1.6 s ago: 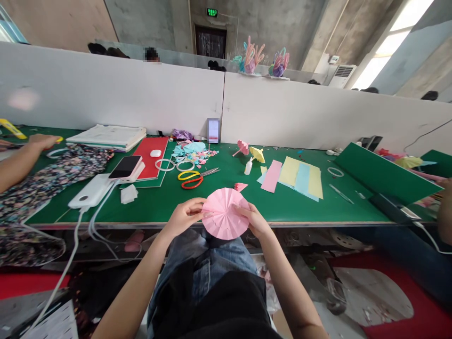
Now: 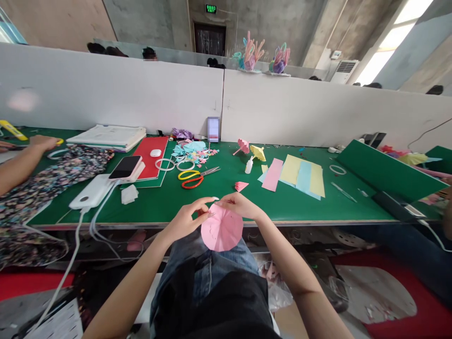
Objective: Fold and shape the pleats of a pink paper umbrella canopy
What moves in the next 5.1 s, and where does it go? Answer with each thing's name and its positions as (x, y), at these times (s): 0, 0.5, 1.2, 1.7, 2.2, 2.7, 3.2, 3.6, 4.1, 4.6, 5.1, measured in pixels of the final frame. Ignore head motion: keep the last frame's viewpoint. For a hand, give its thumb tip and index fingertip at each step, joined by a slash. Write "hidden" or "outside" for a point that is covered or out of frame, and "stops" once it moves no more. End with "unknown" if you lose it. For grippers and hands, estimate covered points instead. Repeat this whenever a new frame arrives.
pink pleated paper canopy: (222, 228) (219, 230) (218, 230) (217, 228) (215, 229) (214, 231) (209, 232) (214, 229) stops
right hand: (218, 203)/(227, 212) (211, 208)/(225, 215) (212, 207)/(215, 215) (217, 206)/(215, 210) (212, 207)/(213, 217) (218, 209)/(215, 215) (213, 209)/(218, 221) (220, 211)/(214, 214) (218, 210)/(209, 215) (215, 206)/(211, 209) (222, 212)/(214, 215)

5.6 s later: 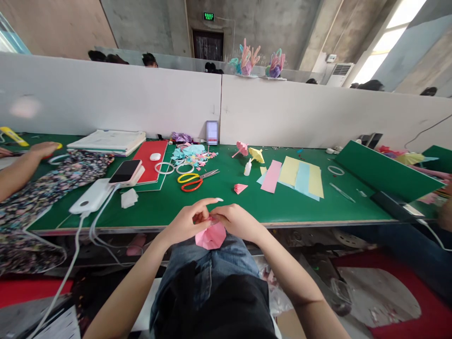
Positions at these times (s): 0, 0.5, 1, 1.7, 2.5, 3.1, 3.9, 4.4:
pink pleated paper canopy: (210, 234) (210, 234) (210, 224) (211, 218) (214, 205) (219, 174) (224, 177) (223, 179)
left hand: (212, 220)/(219, 201) (212, 223)/(219, 203) (209, 212)/(215, 205) (210, 207)/(210, 193) (210, 198)/(208, 179) (211, 170)/(214, 165) (211, 181)/(217, 172) (209, 183)/(217, 177)
right hand: (216, 215)/(209, 221) (217, 218)/(211, 226) (222, 208)/(225, 225) (209, 233)/(211, 229) (217, 224)/(218, 192) (220, 183)/(220, 181) (224, 176)/(219, 176) (237, 166)/(223, 173)

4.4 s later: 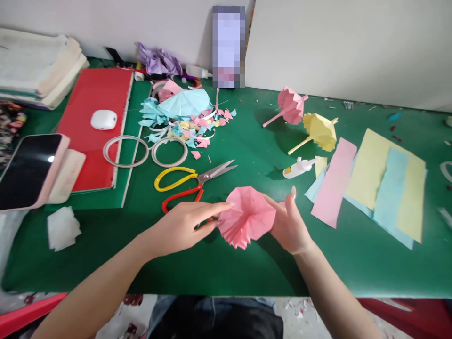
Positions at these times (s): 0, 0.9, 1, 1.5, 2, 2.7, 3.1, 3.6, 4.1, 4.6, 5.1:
pink pleated paper canopy: (246, 217) (248, 240) (248, 240) (250, 249) (242, 249) (241, 241) (244, 237) (243, 237) (243, 239) (244, 234) (242, 240)
left hand: (213, 220)/(232, 207) (220, 227)/(238, 219) (220, 228)/(239, 221) (219, 230)/(237, 211) (219, 229)/(238, 222) (219, 225)/(232, 224) (220, 224)/(230, 223) (223, 229)/(238, 221) (228, 236)/(244, 216) (226, 232)/(242, 210) (227, 231)/(242, 216)
right hand: (286, 188)/(246, 191) (256, 215)/(229, 214) (256, 211)/(229, 214) (248, 216)/(248, 230) (241, 213)/(233, 227) (265, 202)/(229, 209) (244, 225)/(234, 204) (240, 223)/(235, 213) (243, 221)/(239, 214) (241, 222)/(240, 210) (240, 224)/(237, 214)

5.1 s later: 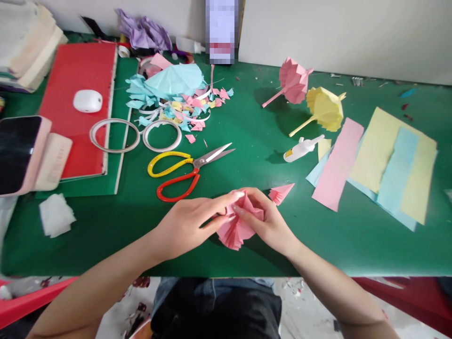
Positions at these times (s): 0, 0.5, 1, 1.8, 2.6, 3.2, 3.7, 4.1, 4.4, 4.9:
pink pleated paper canopy: (239, 222) (233, 237) (232, 226) (237, 219) (235, 224) (238, 221) (236, 225) (234, 220) (221, 205) (225, 213)
left hand: (223, 214)/(239, 198) (226, 220)/(247, 208) (223, 206)/(230, 180) (214, 217)/(229, 176) (225, 217)/(241, 202) (220, 207)/(226, 201) (226, 219)/(229, 218) (221, 205)/(221, 206) (210, 189)/(215, 192) (217, 198)/(222, 200)
right hand: (237, 207)/(234, 197) (232, 217)/(222, 208) (234, 209)/(226, 199) (238, 203)/(234, 191) (234, 210)/(229, 196) (240, 207)/(236, 194) (236, 211)/(232, 197) (245, 207)/(229, 195) (271, 213)/(239, 178) (243, 203)/(230, 193)

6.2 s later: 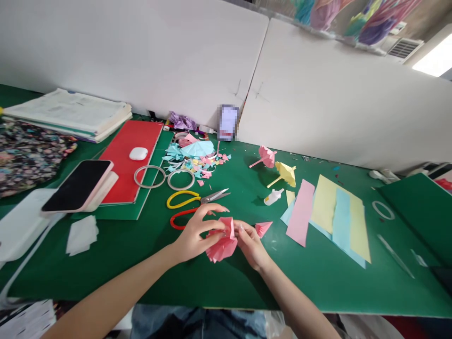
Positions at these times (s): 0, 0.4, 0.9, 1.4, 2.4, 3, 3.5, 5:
pink pleated paper canopy: (223, 240) (223, 237) (226, 241) (227, 244) (228, 237) (224, 245) (223, 250) (221, 239)
left hand: (219, 229)/(227, 232) (219, 229)/(224, 232) (222, 236)/(227, 238) (223, 235)/(228, 234) (220, 231)/(225, 235) (221, 237)/(225, 242) (224, 242)/(222, 241) (221, 225)/(213, 232)
right hand: (239, 227)/(228, 223) (238, 229)/(225, 224) (240, 226)/(221, 228) (236, 231)/(229, 225) (238, 229)/(226, 231) (232, 234)/(226, 237) (230, 239)/(230, 243) (237, 224)/(230, 230)

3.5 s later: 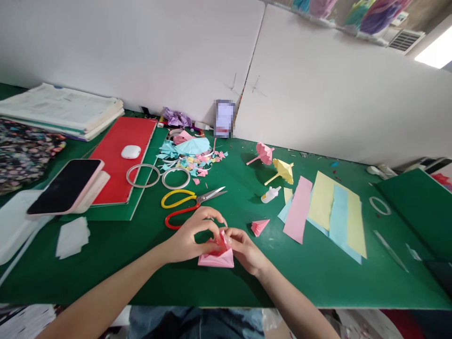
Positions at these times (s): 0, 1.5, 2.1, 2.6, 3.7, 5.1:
pink pleated paper canopy: (218, 250) (217, 239) (220, 231) (221, 222) (230, 225) (228, 232)
left hand: (220, 242)/(217, 242) (216, 225)/(208, 232) (216, 220)/(211, 225) (214, 210)/(209, 225) (215, 224)/(223, 204) (209, 229)/(220, 224)
right hand: (225, 239)/(225, 243) (233, 224)/(226, 229) (214, 250)/(233, 206) (222, 240)/(222, 211) (250, 214)/(224, 221) (250, 221)/(224, 238)

